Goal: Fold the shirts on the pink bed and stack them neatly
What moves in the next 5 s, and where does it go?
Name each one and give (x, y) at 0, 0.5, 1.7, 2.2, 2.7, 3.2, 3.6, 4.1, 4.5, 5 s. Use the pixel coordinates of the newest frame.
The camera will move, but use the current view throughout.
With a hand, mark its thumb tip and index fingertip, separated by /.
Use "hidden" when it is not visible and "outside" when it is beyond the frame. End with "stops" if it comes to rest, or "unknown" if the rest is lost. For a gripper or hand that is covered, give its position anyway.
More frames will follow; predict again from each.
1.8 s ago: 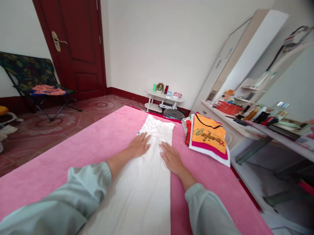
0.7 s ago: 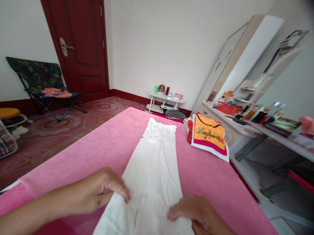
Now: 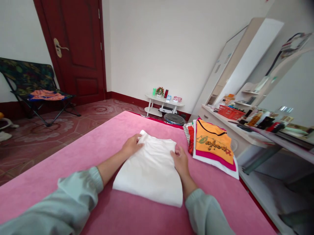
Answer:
white Popeye T-shirt: (152, 170) (151, 169) (153, 169) (152, 164) (152, 160) (150, 160) (152, 163) (150, 161) (153, 162) (155, 168)
left hand: (144, 143)/(143, 136) (144, 138)/(148, 134) (154, 143)/(149, 136) (146, 153)/(144, 144) (155, 168)/(154, 153) (151, 168)/(148, 156) (147, 176)/(141, 160) (156, 185)/(160, 169) (157, 161)/(160, 151) (154, 143)/(151, 135)
right hand: (172, 149)/(176, 142) (171, 149)/(170, 143) (161, 144)/(165, 138) (165, 153)/(170, 146) (157, 156)/(156, 153) (157, 167)/(162, 158) (162, 179)/(170, 167) (159, 180)/(160, 165) (159, 165)/(160, 153) (163, 146)/(168, 140)

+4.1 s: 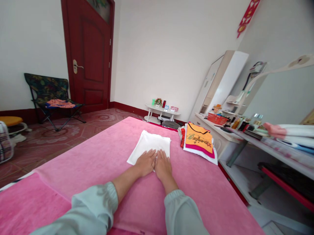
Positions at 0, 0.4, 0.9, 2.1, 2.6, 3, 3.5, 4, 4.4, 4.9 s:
white Popeye T-shirt: (152, 149) (154, 152) (155, 158) (153, 153) (170, 150) (173, 157) (143, 140) (154, 164) (160, 169) (160, 170)
left hand: (156, 161)/(158, 154) (156, 150)/(158, 144) (154, 139)/(152, 134) (143, 152)/(138, 148) (171, 164)/(174, 166) (174, 163)/(176, 166) (146, 123)/(150, 123) (175, 178)/(178, 178) (159, 154)/(161, 153) (160, 158)/(161, 152)
right hand: (158, 160)/(158, 152) (158, 152)/(159, 145) (161, 142)/(165, 138) (170, 154)/(169, 151) (169, 141)/(168, 141) (180, 149)/(183, 145) (156, 124)/(157, 120) (171, 150)/(171, 151) (171, 152)/(173, 143) (174, 153)/(175, 144)

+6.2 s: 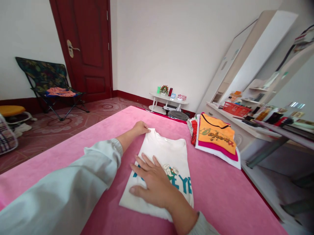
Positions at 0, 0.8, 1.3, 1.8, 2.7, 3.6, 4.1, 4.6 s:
white Popeye T-shirt: (162, 171) (161, 178) (162, 178) (161, 179) (160, 175) (179, 164) (199, 143) (211, 131)
left hand: (150, 132)/(148, 132) (163, 144)/(166, 144) (163, 150)/(167, 148) (165, 151)/(169, 148) (149, 142)/(144, 136) (159, 141)/(160, 140) (155, 147)/(157, 147) (155, 146)/(157, 148)
right hand: (129, 193)/(130, 165) (164, 153)/(160, 154) (186, 145)/(185, 144) (184, 142)/(183, 141) (183, 151)/(179, 148) (198, 140)/(196, 137) unknown

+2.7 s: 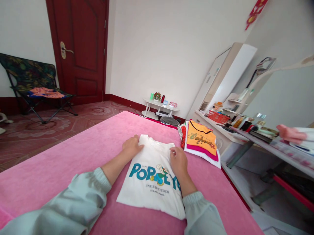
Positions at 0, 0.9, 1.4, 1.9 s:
white Popeye T-shirt: (153, 175) (170, 163) (187, 145) (197, 135)
left hand: (143, 145)/(139, 140) (153, 143)/(153, 143) (148, 149)/(150, 150) (148, 148)/(150, 150)
right hand: (173, 152)/(170, 150) (185, 142)/(184, 140) unknown

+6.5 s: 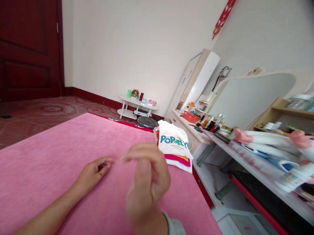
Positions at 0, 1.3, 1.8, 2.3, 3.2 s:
white Popeye T-shirt: (174, 140) (108, 175) (110, 188) (121, 168) (122, 156)

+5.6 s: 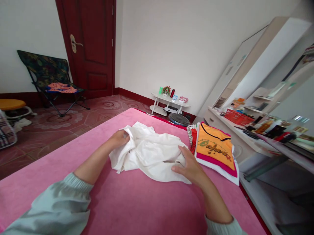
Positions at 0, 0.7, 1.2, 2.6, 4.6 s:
white Popeye T-shirt: (151, 152) (152, 159) (123, 127) (122, 131) (122, 131)
orange shirt with black trim: (215, 144) (215, 144) (215, 144) (153, 177) (155, 175)
left hand: (132, 137)/(131, 135) (138, 152)/(146, 143) (129, 135)/(125, 126) (145, 169)/(150, 159) unknown
right hand: (173, 167)/(179, 147) (179, 157)/(176, 156) (183, 127)/(185, 124) (167, 176)/(167, 162) (179, 167)/(176, 165)

